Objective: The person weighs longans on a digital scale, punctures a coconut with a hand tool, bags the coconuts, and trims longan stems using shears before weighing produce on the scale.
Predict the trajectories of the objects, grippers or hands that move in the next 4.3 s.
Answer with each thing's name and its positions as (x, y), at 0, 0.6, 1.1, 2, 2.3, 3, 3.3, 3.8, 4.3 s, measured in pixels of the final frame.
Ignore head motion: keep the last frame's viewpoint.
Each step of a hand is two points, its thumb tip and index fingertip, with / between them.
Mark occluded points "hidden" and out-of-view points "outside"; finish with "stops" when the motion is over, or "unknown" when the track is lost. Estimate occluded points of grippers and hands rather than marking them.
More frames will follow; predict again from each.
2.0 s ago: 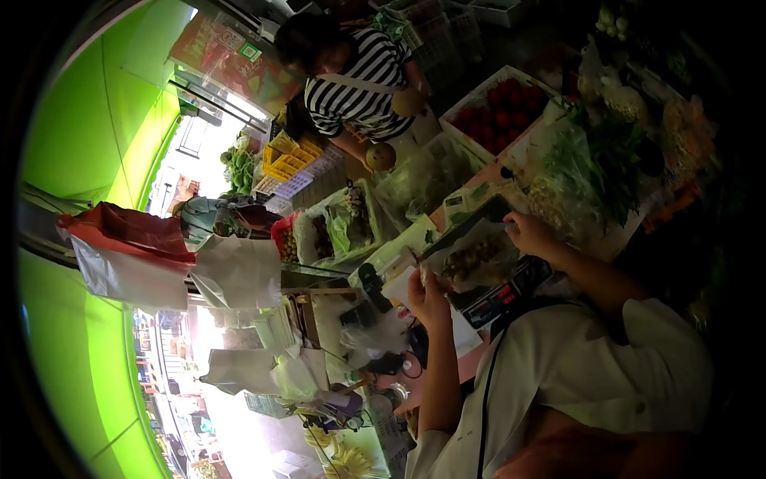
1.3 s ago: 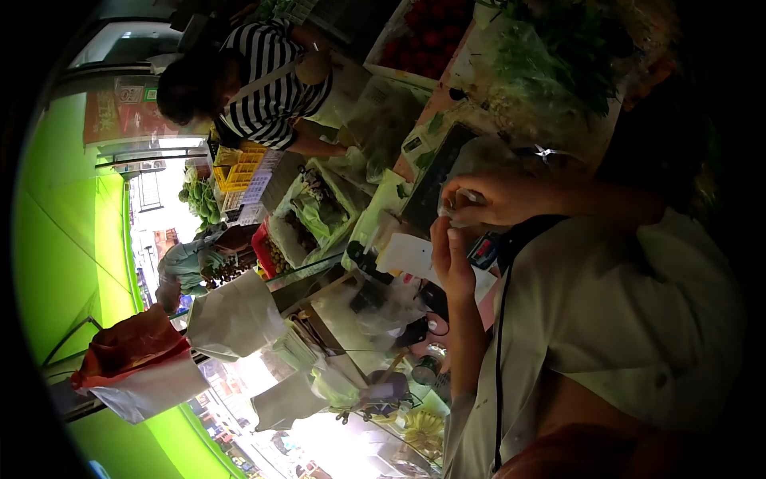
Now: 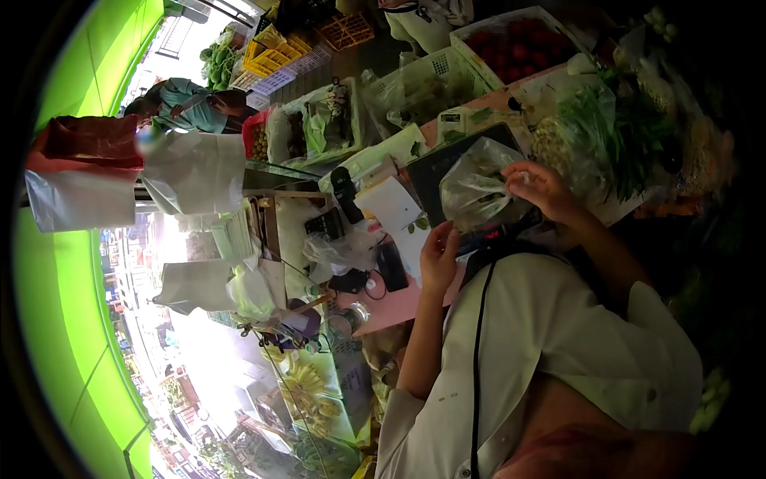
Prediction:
clear plastic bag of longans: (481, 186) (491, 191) (491, 191) (491, 191) (491, 191) (482, 188) (475, 187) (539, 131) (546, 145)
left hand: (456, 231)/(452, 224) (371, 210)/(376, 204) (218, 213)/(209, 209) (194, 198)/(205, 210) (197, 197)/(205, 207) (579, 346)/(597, 332) (579, 433)/(609, 432) (442, 275)/(434, 256) (432, 303)/(418, 295)
right hand: (513, 187)/(505, 176) (544, 183)/(548, 159) (572, 192)/(577, 175) (570, 206)/(568, 198) (559, 212)/(556, 206) (504, 207)/(513, 174) (497, 175)/(490, 169) (567, 86)/(560, 80) (582, 152)/(582, 142)

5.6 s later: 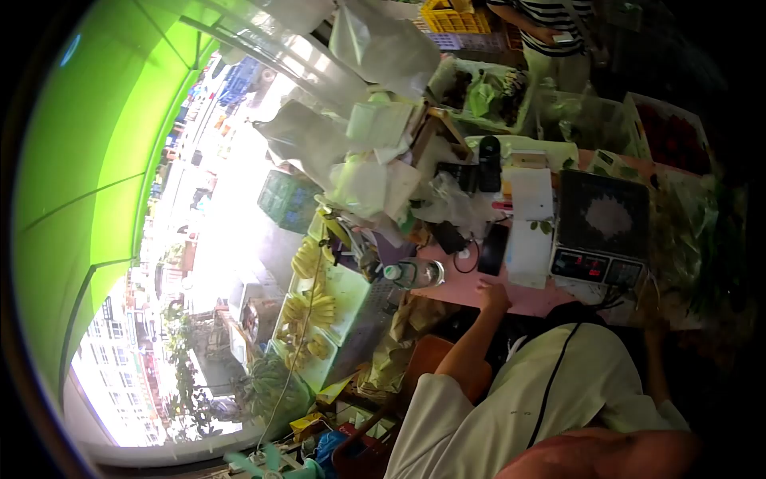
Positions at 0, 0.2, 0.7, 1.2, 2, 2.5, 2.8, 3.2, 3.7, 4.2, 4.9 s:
left hand: (509, 306)/(494, 288) (510, 309)/(494, 290) (507, 306)/(495, 291) (511, 308)/(493, 293) (506, 306)/(492, 289) (371, 43)/(353, 41) (303, 2)/(302, 10) outside/(323, 1) (320, 0)/(315, 4) outside/(347, 3) (585, 292)/(578, 278)
right hand: (651, 315)/(656, 310) (642, 313)/(648, 305) (638, 308)/(648, 301) (629, 316)/(643, 304) (636, 310)/(646, 302) (634, 314)/(647, 304) (620, 344)/(637, 341) (599, 376)/(606, 380) (628, 348)/(634, 346) (649, 316)/(647, 311) (730, 148)/(719, 146)

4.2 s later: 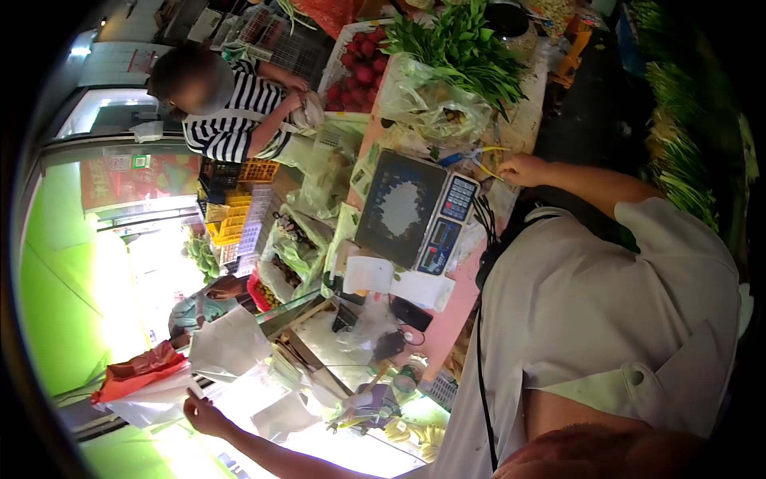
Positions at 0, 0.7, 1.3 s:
bunch of long green stalks: hidden (315, 66) (364, 152)
left hand: (190, 387)/(199, 397) (407, 330)/(398, 328) (557, 319)/(559, 320)
right hand: (505, 177)/(501, 175) (325, 49)/(332, 58) (322, 148)/(342, 149)

